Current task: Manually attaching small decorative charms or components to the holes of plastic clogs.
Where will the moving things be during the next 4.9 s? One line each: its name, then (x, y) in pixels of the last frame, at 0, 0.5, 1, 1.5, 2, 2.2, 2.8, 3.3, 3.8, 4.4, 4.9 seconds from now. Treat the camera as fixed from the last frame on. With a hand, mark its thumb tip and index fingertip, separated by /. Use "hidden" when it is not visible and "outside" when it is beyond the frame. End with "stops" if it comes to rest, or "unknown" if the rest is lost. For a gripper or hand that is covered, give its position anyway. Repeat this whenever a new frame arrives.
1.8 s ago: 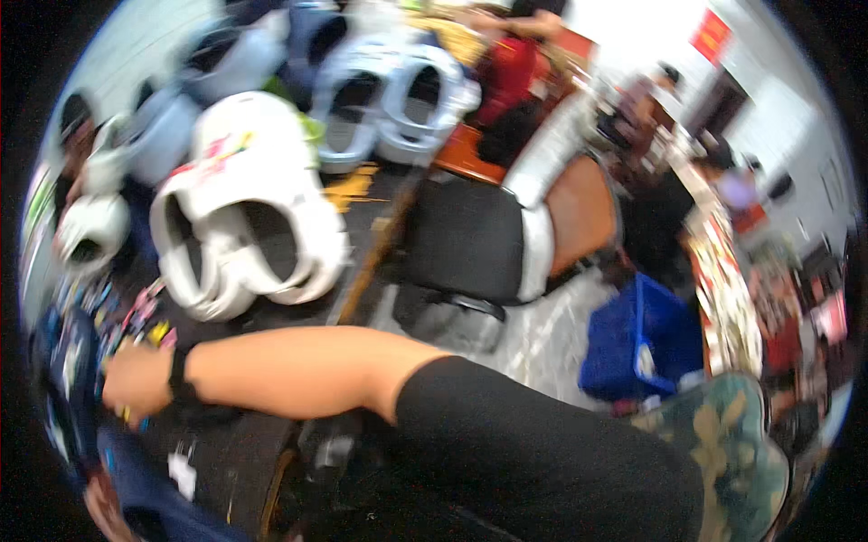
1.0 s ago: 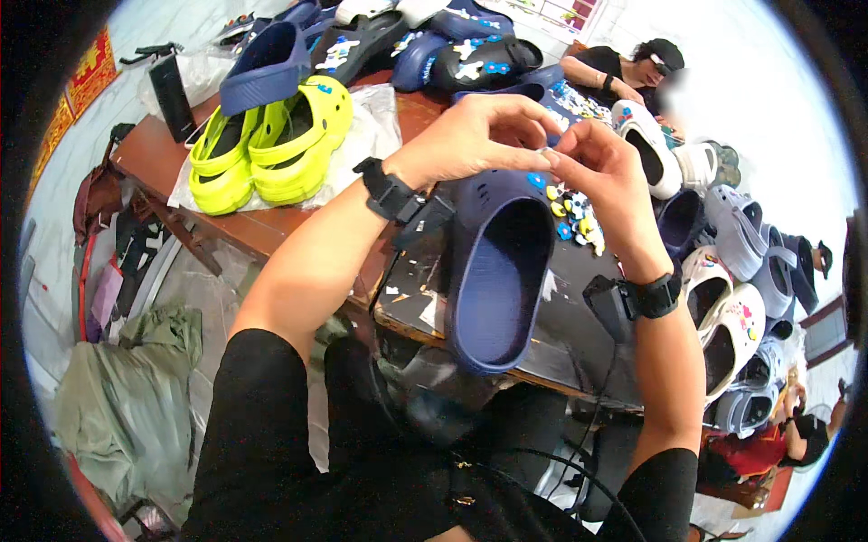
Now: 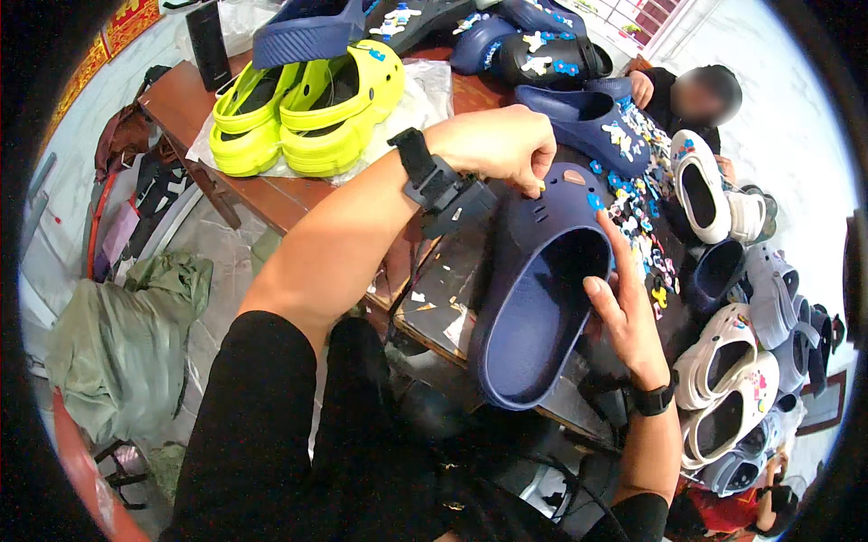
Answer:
left hand: (532, 192)/(529, 176) (527, 203)/(530, 186) (524, 206)/(528, 188) (534, 200)/(532, 186) (543, 193)/(535, 179) (538, 198)/(528, 184) (539, 198)/(534, 179) (535, 193)/(536, 179) (539, 190)/(534, 178) (536, 202)/(528, 182) (538, 210)/(534, 179)

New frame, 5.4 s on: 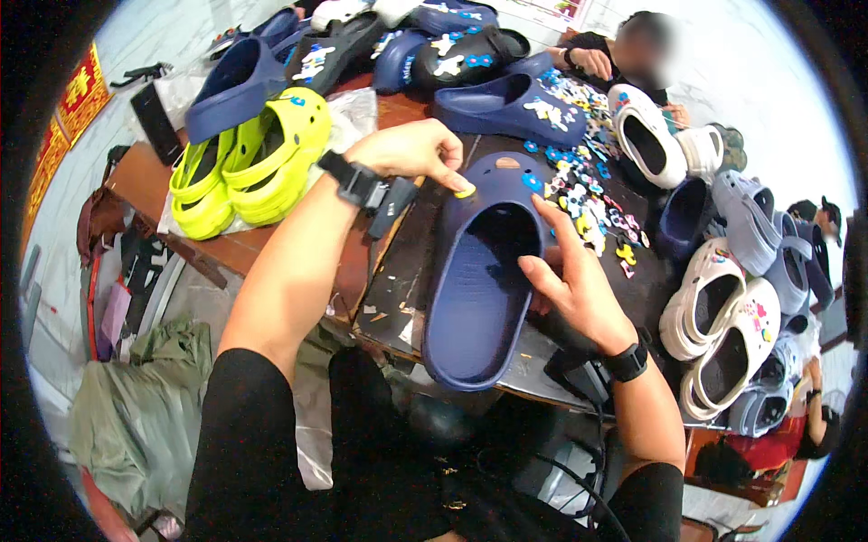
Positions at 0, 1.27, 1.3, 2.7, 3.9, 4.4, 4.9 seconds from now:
small pink and blue charm: hidden hidden hidden hidden hidden (643, 236) (619, 226)
left hand: (462, 195)/(437, 177) (465, 188)/(450, 179) (464, 188)/(450, 180) (466, 180)/(461, 170) (465, 195)/(457, 177) (459, 178)/(453, 165) (481, 165)/(475, 158)
right hand: (524, 264)/(538, 207) (526, 264)/(541, 204) (526, 264)/(541, 204) (516, 266)/(532, 201) (646, 194)/(643, 179) (648, 228)/(646, 221) (637, 244)/(639, 244)

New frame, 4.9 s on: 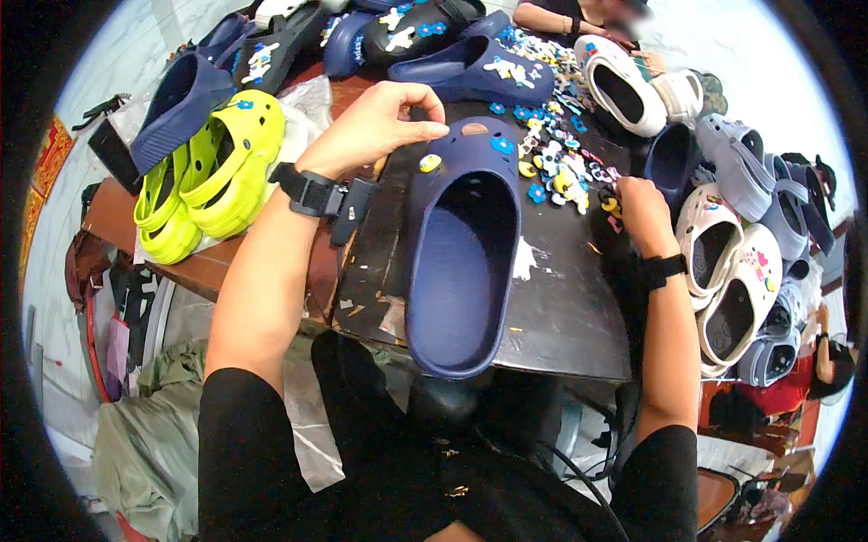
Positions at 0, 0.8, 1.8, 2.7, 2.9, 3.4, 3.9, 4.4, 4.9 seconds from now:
small pink and blue charm: (602, 180) (539, 166) (508, 164) stops
left hand: (443, 134)/(436, 128) (471, 184)/(470, 158) (471, 189)/(475, 169) (467, 192)/(473, 168) (463, 166)/(470, 147) (442, 111)/(444, 105) (434, 143)/(477, 130) (424, 146)/(470, 128) (417, 167)/(440, 115)
right hand: (624, 197)/(625, 197) (549, 178)/(541, 169) (532, 197)/(515, 168) (535, 199)/(516, 174) (536, 190)/(525, 167) (537, 192)/(525, 161) (530, 214)/(518, 156) (521, 218)/(509, 153) (517, 219)/(507, 152)

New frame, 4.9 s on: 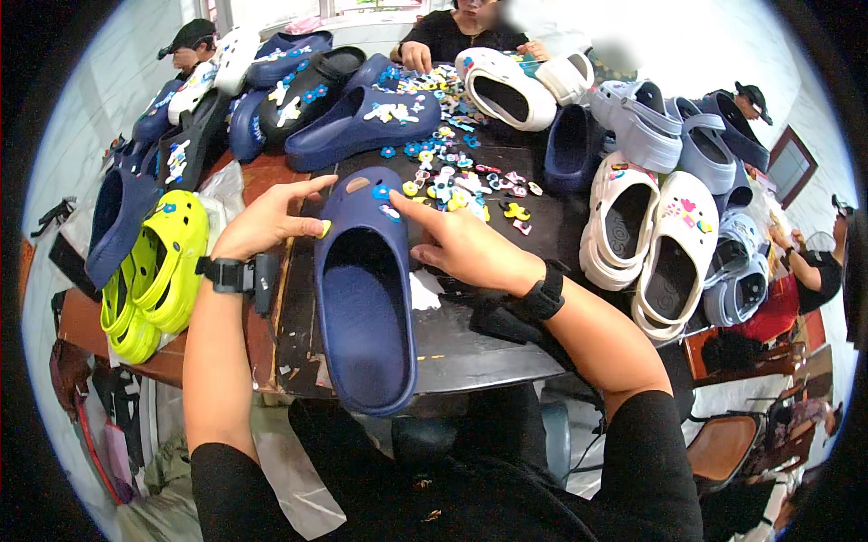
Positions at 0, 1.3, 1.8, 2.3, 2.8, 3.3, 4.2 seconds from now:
navy clog with blue flower charm: (365, 285) (353, 301) (346, 276) (209, 201) (220, 215) stops
round yellow charm: (324, 228) (299, 243) (274, 214) hidden hidden hidden hidden
small pink and blue charm: (389, 211) (372, 201) hidden hidden hidden hidden hidden
navy clog with white cartoon charms: (364, 127) (364, 127) (364, 127) (358, 126) (352, 125) (365, 122) (378, 287)
left hand: (322, 231)/(333, 177) (330, 169)/(318, 178) (209, 128)/(223, 135) unknown
right hand: (421, 254)/(394, 195) (412, 329)/(409, 306) (397, 231)/(430, 242) (246, 156)/(274, 156) (314, 151)/(305, 121) (366, 130)/(357, 123) (442, 317)/(435, 309)

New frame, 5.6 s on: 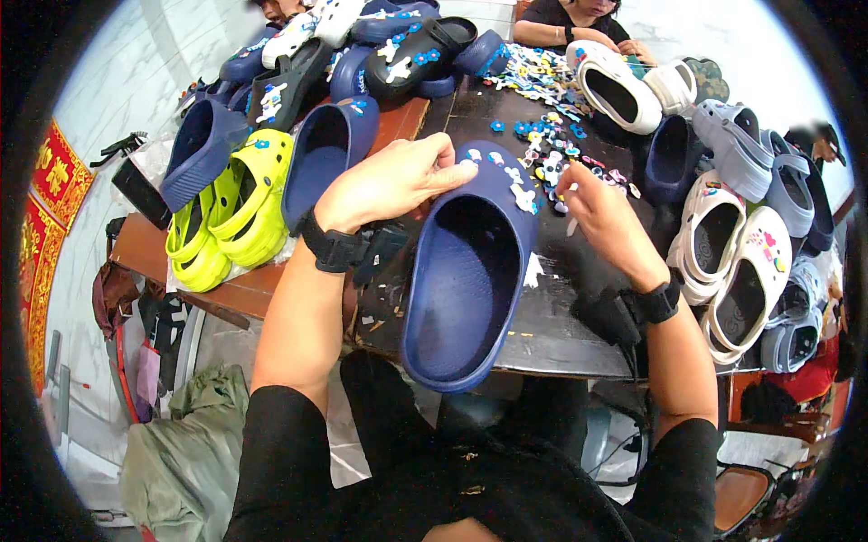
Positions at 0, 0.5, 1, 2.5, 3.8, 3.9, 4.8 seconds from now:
navy clog with white cartoon charms: (472, 264) (468, 264) (466, 264) (478, 153) (477, 201) (479, 199) (457, 192)
left hand: (467, 173)/(445, 173) (460, 179)/(431, 196) (458, 177)/(424, 196) (444, 144)/(456, 106) (462, 157)/(474, 129) (465, 158)/(478, 130) (440, 138)/(442, 119)
right hand: (564, 199)/(561, 193) (532, 215)/(505, 184) (539, 210)/(545, 197) (570, 127)/(569, 84) (558, 128)/(551, 84) (553, 129)/(545, 96) (577, 163)/(584, 154)

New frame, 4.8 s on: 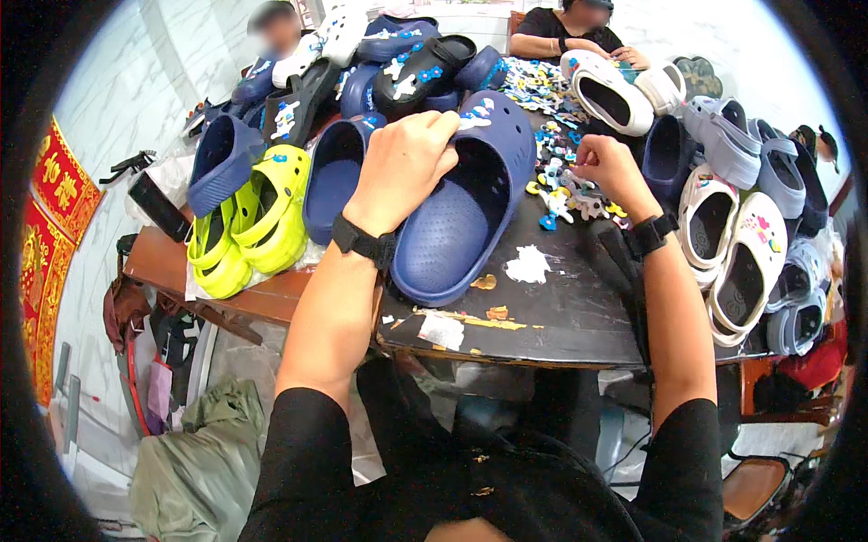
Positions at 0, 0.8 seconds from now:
navy clog with white cartoon charms: (467, 198) (487, 240)
left hand: (449, 149)/(450, 132) (482, 181)/(482, 164)
right hand: (576, 167)/(582, 158) (541, 159)/(525, 143)

